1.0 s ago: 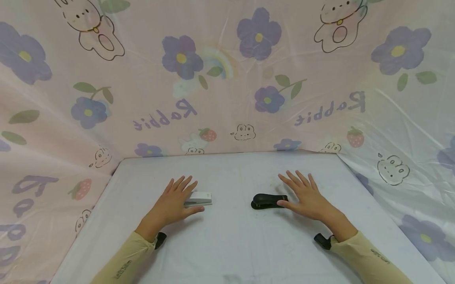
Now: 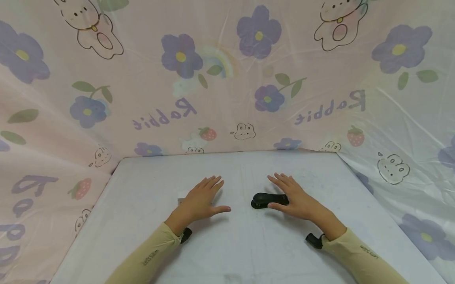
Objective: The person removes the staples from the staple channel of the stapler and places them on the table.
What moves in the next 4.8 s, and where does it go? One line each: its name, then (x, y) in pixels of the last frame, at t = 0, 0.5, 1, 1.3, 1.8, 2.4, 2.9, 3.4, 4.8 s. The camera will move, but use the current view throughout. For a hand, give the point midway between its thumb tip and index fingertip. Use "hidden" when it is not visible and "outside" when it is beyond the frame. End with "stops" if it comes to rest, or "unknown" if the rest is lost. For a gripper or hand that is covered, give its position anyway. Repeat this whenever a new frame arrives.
black stapler: (269, 200) (269, 200) (269, 200) (269, 200) (268, 199) (269, 199) (270, 199) (273, 199) (281, 201)
left hand: (229, 197) (241, 198) (253, 202) (257, 204) stops
right hand: (271, 192) (269, 195) (267, 199) (265, 200) (265, 200) (266, 200) (270, 196) (276, 194) (300, 190)

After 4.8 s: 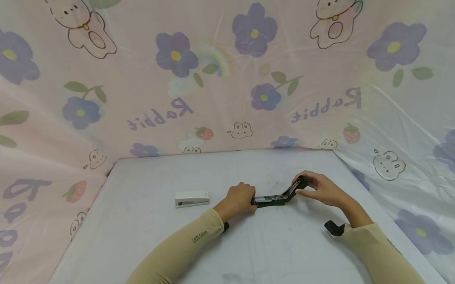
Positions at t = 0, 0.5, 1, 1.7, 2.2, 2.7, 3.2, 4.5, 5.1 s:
right hand: (298, 188) (303, 190) (305, 193) (278, 196) (272, 201) (269, 204) (269, 204) (265, 199) (271, 202)

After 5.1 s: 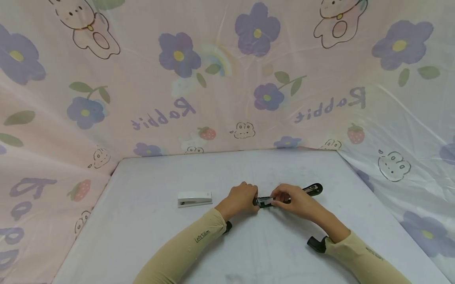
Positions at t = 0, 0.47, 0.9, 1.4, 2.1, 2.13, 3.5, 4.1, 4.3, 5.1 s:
silver staple strip: (267, 202) (269, 212) (269, 214) (271, 214) (270, 215) (270, 215) hidden hidden hidden hidden
left hand: (259, 206) (259, 206) (259, 206) (259, 206) (251, 204) (249, 203) (186, 198) (184, 204) stops
right hand: (274, 202) (275, 214) (276, 217) (277, 217) (273, 214) (271, 213) (213, 201) (194, 199) (190, 198) (186, 201)

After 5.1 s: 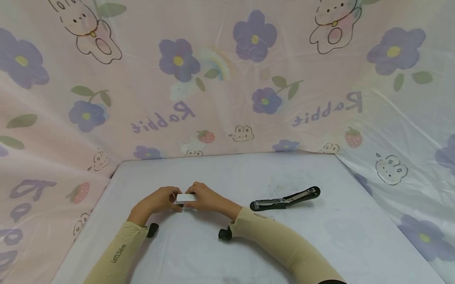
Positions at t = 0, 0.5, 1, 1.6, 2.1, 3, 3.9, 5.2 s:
white stapler: (189, 200) (190, 199) (191, 197) (191, 196) (194, 197) (198, 201) (204, 200) (207, 200)
right hand: (185, 203) (185, 203) (187, 199) (188, 197) (194, 195) (206, 193) (219, 193) (223, 198)

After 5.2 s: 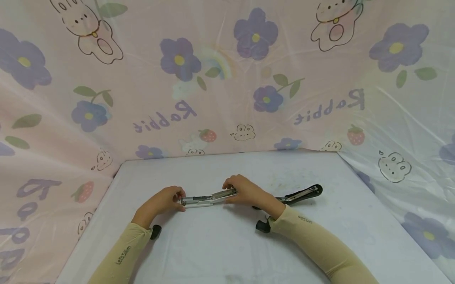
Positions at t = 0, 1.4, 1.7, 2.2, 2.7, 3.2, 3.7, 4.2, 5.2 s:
silver staple strip: (188, 199) (188, 199) (188, 199) (188, 199) (188, 199) (188, 198) (188, 198) (189, 201) (194, 215)
right hand: (225, 196) (196, 204) (194, 205) (193, 204) (191, 202) (191, 199) (191, 199) (194, 202) (197, 216)

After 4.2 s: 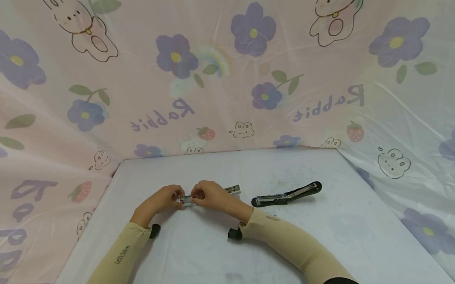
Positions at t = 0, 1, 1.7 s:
silver staple strip: (188, 200) (193, 214) (194, 215)
right hand: (192, 201) (196, 215) (199, 218)

